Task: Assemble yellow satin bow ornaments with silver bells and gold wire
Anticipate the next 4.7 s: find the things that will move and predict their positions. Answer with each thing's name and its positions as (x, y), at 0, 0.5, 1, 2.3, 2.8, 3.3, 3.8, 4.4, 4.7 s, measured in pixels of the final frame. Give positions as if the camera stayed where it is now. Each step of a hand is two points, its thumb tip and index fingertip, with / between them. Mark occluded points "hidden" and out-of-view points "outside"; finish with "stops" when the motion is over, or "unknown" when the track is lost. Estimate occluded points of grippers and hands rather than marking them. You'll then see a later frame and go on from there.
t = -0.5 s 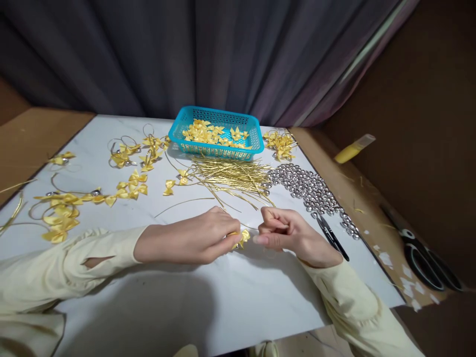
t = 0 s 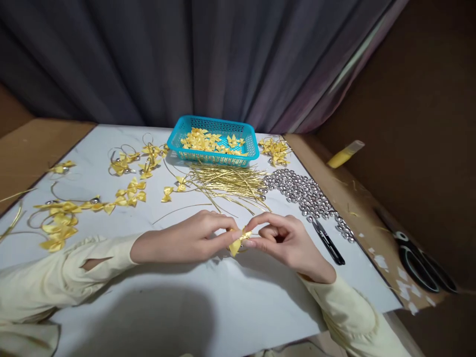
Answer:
yellow satin bow with silver bell: (238, 243) (240, 239) (241, 236) (239, 243) (237, 242) (237, 241) (239, 237) (234, 217) (228, 206)
thin gold wire: (249, 236) (249, 233) (249, 234) (252, 237) (252, 238) (253, 236) (267, 232) (263, 232) (264, 233)
left hand: (240, 233)/(234, 248) (241, 229)/(238, 247) (245, 243)/(241, 249) (240, 241)/(237, 252) (236, 242)/(234, 252) (235, 241)/(234, 251) (241, 235)/(234, 246) (234, 213)/(228, 226) (227, 206)/(224, 215)
right hand: (245, 242)/(248, 236) (249, 237)/(248, 232) (250, 236)/(248, 235) (256, 244)/(256, 240) (265, 242)/(256, 246) (262, 239)/(256, 245) (291, 221)/(286, 210) (307, 201)/(306, 186) (311, 214)/(309, 203)

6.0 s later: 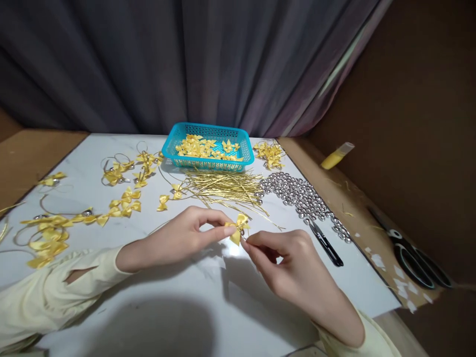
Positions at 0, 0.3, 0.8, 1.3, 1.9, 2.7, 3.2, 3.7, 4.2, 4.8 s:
left hand: (236, 229)/(237, 240) (236, 230)/(236, 240) (236, 231)/(234, 242) (239, 229)/(238, 245) (237, 232)/(236, 246) (236, 228)/(240, 241) (236, 231)/(238, 239) (236, 231)/(239, 247) (238, 233)/(240, 251) (237, 231)/(234, 250)
right hand: (250, 245)/(251, 268) (254, 249)/(252, 271) (256, 251)/(255, 271) (255, 252)/(258, 274) (255, 252)/(261, 275) (247, 242)/(239, 253) (249, 240)/(244, 255) (247, 248)/(250, 267) (245, 252)/(250, 276) (247, 254)/(253, 272)

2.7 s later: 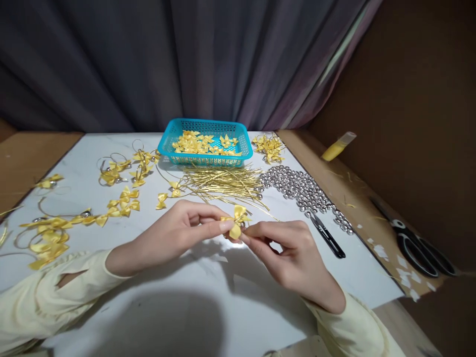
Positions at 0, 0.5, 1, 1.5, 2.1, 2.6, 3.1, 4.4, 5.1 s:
left hand: (235, 223)/(239, 237) (235, 227)/(238, 235) (234, 227)/(238, 243) (236, 229)/(239, 247) (235, 227)/(234, 245) (231, 227)/(234, 243) stops
right hand: (247, 237)/(239, 248) (248, 236)/(244, 250) (246, 243)/(250, 263) (244, 248)/(250, 271) (246, 249)/(253, 267) (241, 246)/(249, 264) (242, 239)/(237, 248) (248, 242)/(247, 258) (250, 244)/(248, 262)

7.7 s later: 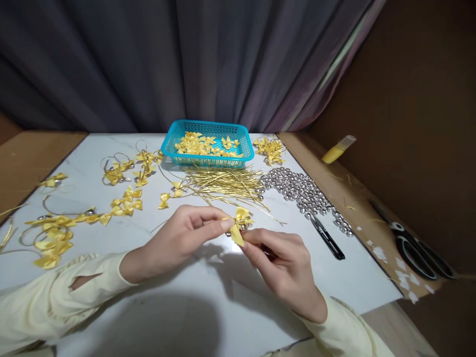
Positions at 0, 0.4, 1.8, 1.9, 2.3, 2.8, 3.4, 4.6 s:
yellow satin bow with silver bell: (238, 225) (239, 227) (234, 218) (234, 217) (235, 219) (235, 237) (236, 242) (238, 250)
thin gold wire: (245, 234) (245, 235) (253, 235) (253, 234) (253, 236) (241, 253) (241, 262) (240, 239)
left hand: (232, 222)/(235, 238) (232, 224)/(231, 239) (233, 213)/(233, 234) (232, 214)/(233, 233) (231, 223)/(234, 231) (233, 235)/(236, 247) (234, 242)/(231, 256) (235, 245)/(229, 262)
right hand: (245, 242)/(240, 254) (247, 242)/(242, 257) (249, 252)/(244, 262) (251, 255)/(247, 258) (249, 282)/(240, 273) (243, 232)/(247, 243) (247, 236)/(247, 248) (241, 231)/(254, 250)

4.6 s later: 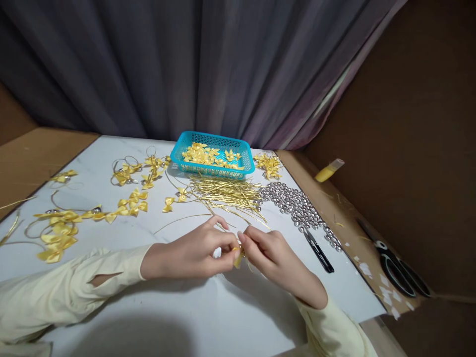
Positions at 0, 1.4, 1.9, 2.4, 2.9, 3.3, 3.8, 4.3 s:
yellow satin bow with silver bell: (238, 255) (238, 267) (240, 273) (239, 260) (245, 225) (244, 218) (236, 230) (238, 231)
thin gold wire: (240, 245) (272, 238) (273, 227) (247, 254) (241, 237) (244, 238) (235, 245) (228, 246)
left hand: (236, 250)/(229, 266) (233, 263)/(229, 279) (242, 267)/(234, 284) (244, 248)/(239, 264) (235, 228)/(233, 229) (237, 221)/(230, 224) (240, 231)/(231, 239) (235, 226)/(236, 228)

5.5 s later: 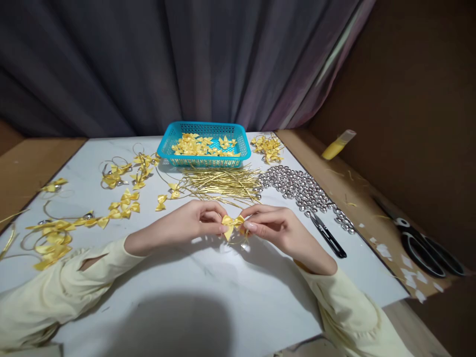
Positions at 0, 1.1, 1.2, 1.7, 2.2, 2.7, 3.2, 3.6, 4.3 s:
yellow satin bow with silver bell: (234, 226) (234, 212) (234, 212) (235, 212) (231, 215) (232, 215) (233, 212) (234, 216) (234, 219)
thin gold wire: (234, 241) (234, 229) (235, 229) (237, 229) (238, 235) (238, 233) (245, 230) (238, 231) (241, 232)
left hand: (232, 228)/(230, 226) (220, 213)/(223, 203) (221, 213)/(222, 202) (228, 214)/(230, 202) (228, 214)/(231, 219) (230, 213)/(230, 221) (229, 208)/(223, 225) (229, 213)/(232, 219) (229, 220)/(238, 218)
right hand: (245, 225)/(241, 236) (245, 219)/(235, 224) (245, 220)/(234, 222) (245, 221)/(232, 223) (249, 216)/(240, 226) (253, 217)/(245, 226) (255, 202)/(254, 204) (246, 219)/(244, 226) (247, 220)/(251, 215)

